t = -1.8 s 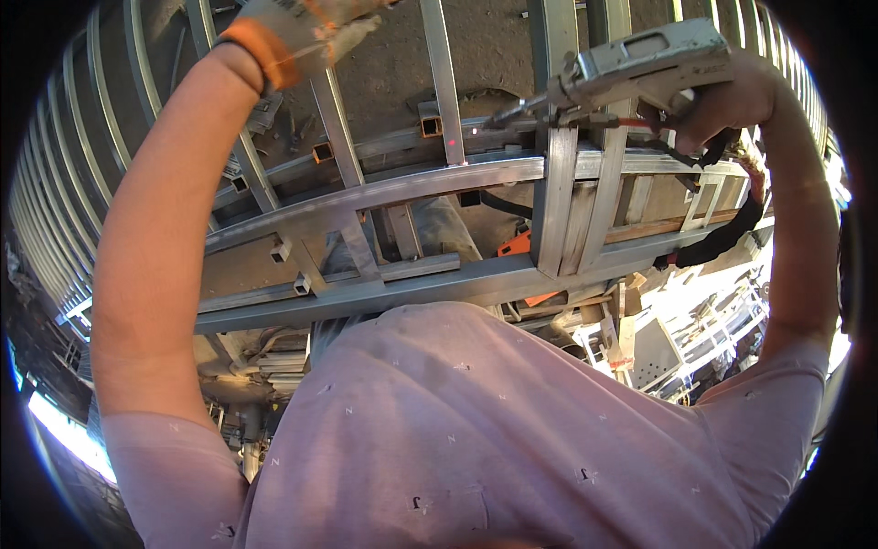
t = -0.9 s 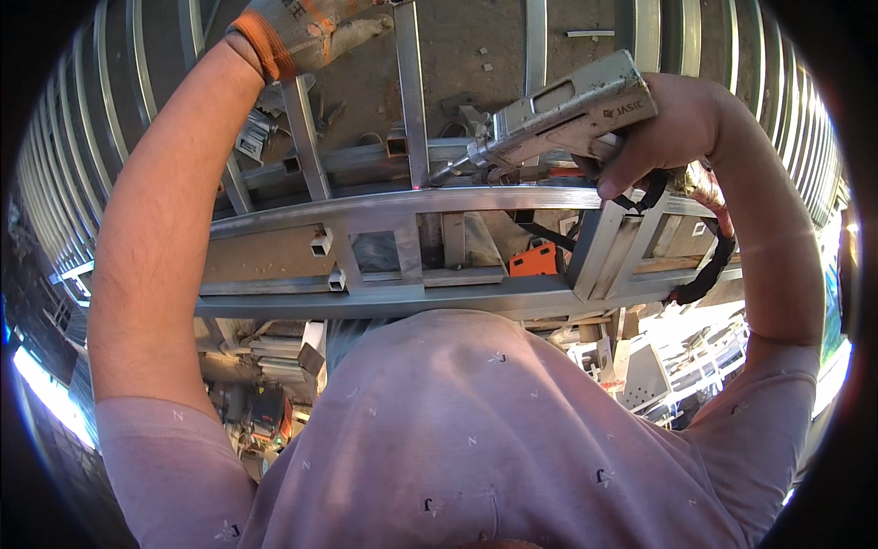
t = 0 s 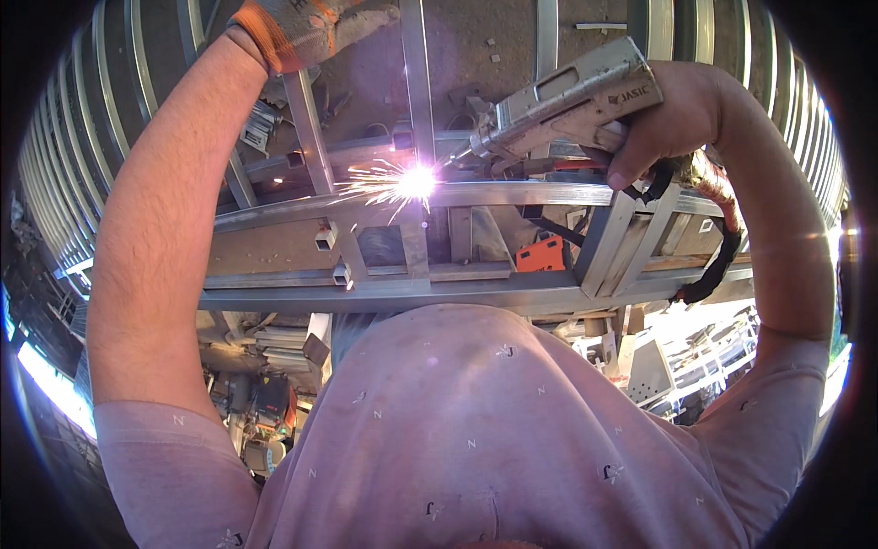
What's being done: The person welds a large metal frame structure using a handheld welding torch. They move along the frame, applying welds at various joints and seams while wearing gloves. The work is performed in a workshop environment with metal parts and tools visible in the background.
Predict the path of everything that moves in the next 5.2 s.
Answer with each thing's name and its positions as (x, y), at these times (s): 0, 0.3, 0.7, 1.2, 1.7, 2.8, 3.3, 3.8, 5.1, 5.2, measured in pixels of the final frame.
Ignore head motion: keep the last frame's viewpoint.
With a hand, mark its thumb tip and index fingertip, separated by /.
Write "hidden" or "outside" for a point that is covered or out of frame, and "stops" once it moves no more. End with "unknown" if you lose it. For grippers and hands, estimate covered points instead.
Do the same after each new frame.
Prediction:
silver handheld welding torch: (573, 104) (577, 103) (583, 102) (594, 104) (604, 113) (529, 125) (654, 368) (743, 325) (451, 92) (453, 91)
left hand: (384, 20)/outside (382, 20)/outside (383, 19)/outside (381, 20)/outside (388, 16)/outside (291, 31)/outside stops
right hand: (618, 188)/(577, 147) (622, 188)/(583, 150) (629, 185)/(592, 147) (639, 184)/(611, 149) (649, 196)/(616, 148) (567, 215)/(529, 152) (640, 416)/(640, 370) (704, 408)/(712, 369) (502, 178)/(477, 142) (504, 177)/(478, 141)

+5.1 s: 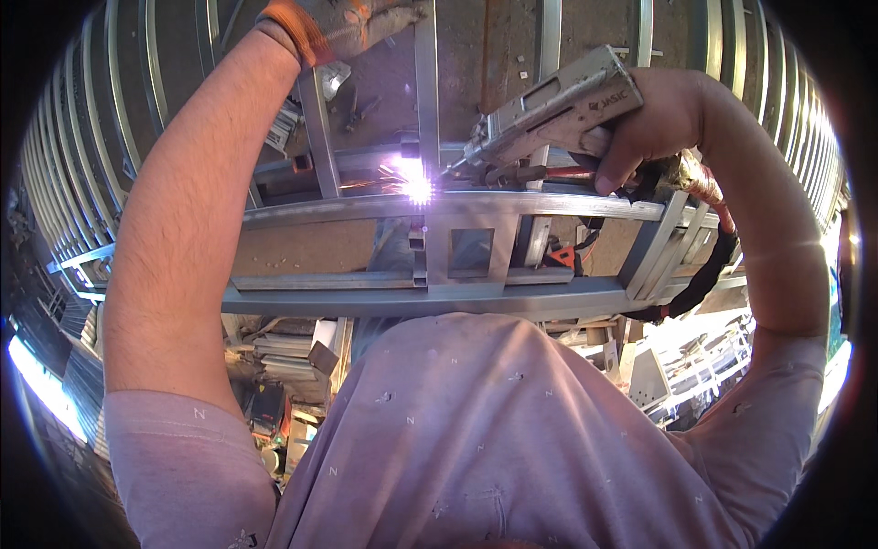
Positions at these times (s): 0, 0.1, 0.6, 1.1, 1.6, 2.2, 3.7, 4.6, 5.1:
silver handheld welding torch: (560, 113) (561, 112) (564, 111) (571, 109) (578, 113) (596, 109) (578, 118) (585, 118) (587, 121)
right hand: (603, 193)/(573, 159) (605, 193)/(573, 159) (608, 192)/(579, 160) (613, 192)/(585, 158) (621, 192)/(595, 159) (632, 191)/(605, 151) (611, 191)/(588, 158) (618, 197)/(589, 159) (619, 199)/(597, 163)

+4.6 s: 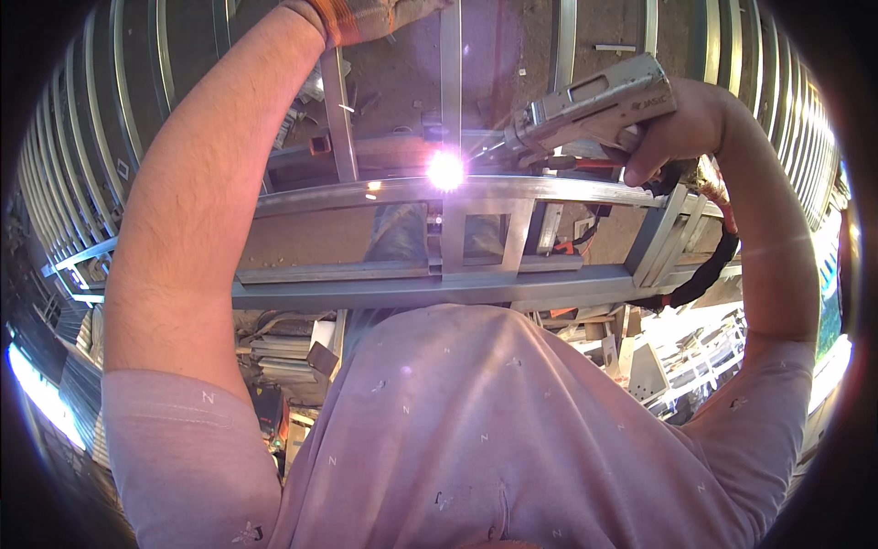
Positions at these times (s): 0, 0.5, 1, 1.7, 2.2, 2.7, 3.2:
silver handheld welding torch: (597, 107) (598, 110) (601, 117) (602, 125) (605, 127) (713, 105) (491, 95)
right hand: (629, 181)/(600, 146) (630, 183)/(607, 150) (628, 188)/(600, 150) (626, 195)/(603, 160) (627, 197)/(605, 160) (727, 221)/(697, 155) (539, 175)/(521, 146)

